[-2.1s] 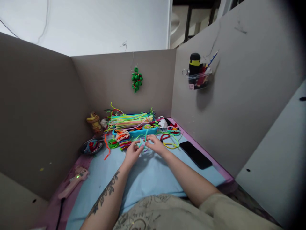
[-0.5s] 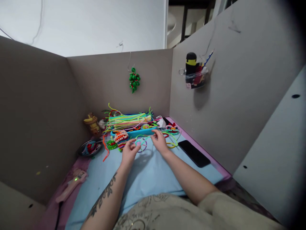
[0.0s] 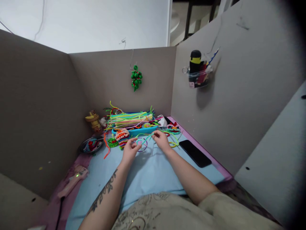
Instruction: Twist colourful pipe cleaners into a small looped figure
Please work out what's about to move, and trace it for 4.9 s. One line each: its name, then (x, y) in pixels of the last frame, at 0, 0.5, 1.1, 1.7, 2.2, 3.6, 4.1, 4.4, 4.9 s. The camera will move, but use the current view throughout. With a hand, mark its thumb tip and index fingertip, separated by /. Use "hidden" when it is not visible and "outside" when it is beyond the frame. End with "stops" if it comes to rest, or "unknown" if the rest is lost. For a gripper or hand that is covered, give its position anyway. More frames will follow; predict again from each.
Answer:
teal and purple looped pipe cleaner figure: (142, 143) (143, 143) (142, 142) (141, 140) (133, 140) (142, 142) (142, 145) (140, 144) (137, 142)
left hand: (142, 144)/(138, 139) (144, 146)/(141, 140) (142, 144)/(138, 139) (141, 144)/(137, 139) (135, 140)/(130, 138) (142, 145)/(138, 140) (144, 146)/(140, 142) (140, 143)/(135, 140) (138, 141)/(133, 141)
right hand: (153, 135)/(152, 136) (148, 141)/(151, 143) (144, 148)/(143, 144) (143, 151)/(142, 143) (141, 165)/(135, 162) (144, 143)/(143, 144) (145, 144)/(145, 147) (145, 144)/(142, 142) (140, 152)/(136, 154)

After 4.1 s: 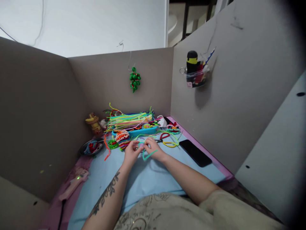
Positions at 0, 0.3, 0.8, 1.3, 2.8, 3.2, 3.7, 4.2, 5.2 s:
left hand: (144, 147)/(140, 143) (140, 144)/(135, 142) (138, 143)/(133, 143) (138, 143)/(134, 143) (145, 148)/(142, 144) (140, 144)/(136, 142) (142, 144)/(138, 141) (144, 146)/(139, 139) (142, 145)/(137, 140)
right hand: (144, 145)/(145, 147) (145, 145)/(142, 143) (140, 153)/(136, 155) (141, 148)/(140, 143) (144, 145)/(147, 146) (146, 140)/(150, 143) (144, 142)/(146, 145) (143, 143)/(147, 145) (151, 138)/(148, 137)

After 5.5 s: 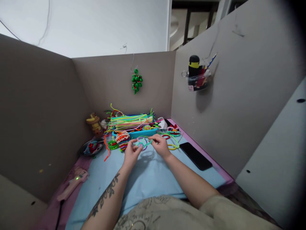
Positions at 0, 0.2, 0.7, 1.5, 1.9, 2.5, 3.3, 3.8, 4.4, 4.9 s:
right hand: (151, 140)/(148, 139) (151, 142)/(147, 141) (149, 141)/(148, 144) (150, 140)/(148, 141) (149, 141)/(149, 141) (143, 148)/(145, 143) (140, 165)/(139, 162) (145, 145)/(145, 143) (145, 144)/(144, 144) (145, 146)/(145, 147)

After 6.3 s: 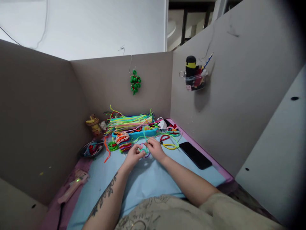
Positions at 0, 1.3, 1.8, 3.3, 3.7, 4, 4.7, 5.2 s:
teal and purple looped pipe cleaner figure: (144, 150) (143, 146) (142, 145) (143, 143) (143, 141) (142, 143) (140, 144) (143, 146)
left hand: (146, 153)/(143, 150) (138, 144)/(134, 143) (142, 146)/(137, 144) (145, 152)/(144, 152) (142, 149)/(141, 147) (141, 148)/(137, 143) (141, 147)/(136, 141) (144, 149)/(139, 142)
right hand: (146, 143)/(148, 148) (145, 145)/(148, 146) (144, 146)/(144, 144) (146, 142)/(146, 144) (147, 140)/(148, 145) (145, 144)/(144, 145) (150, 139)/(149, 137) (152, 140)/(148, 139)

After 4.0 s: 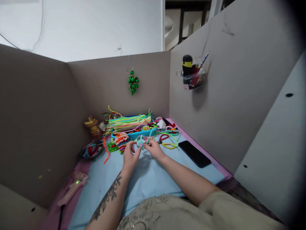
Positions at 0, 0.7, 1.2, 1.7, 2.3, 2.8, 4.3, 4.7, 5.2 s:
right hand: (144, 144)/(143, 145) (149, 139)/(148, 137) (151, 140)/(147, 139) (147, 142)/(145, 142) (144, 150)/(142, 145) (142, 153)/(142, 149) (144, 145)/(143, 144) (144, 146)/(143, 149) (144, 147)/(144, 150)

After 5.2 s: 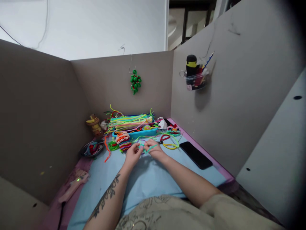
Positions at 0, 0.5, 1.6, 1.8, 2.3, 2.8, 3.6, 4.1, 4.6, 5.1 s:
right hand: (145, 147)/(145, 149) (142, 150)/(141, 152) (145, 147)/(146, 146) (145, 148)/(147, 149) (147, 139)/(149, 144) (149, 138)/(150, 141) stops

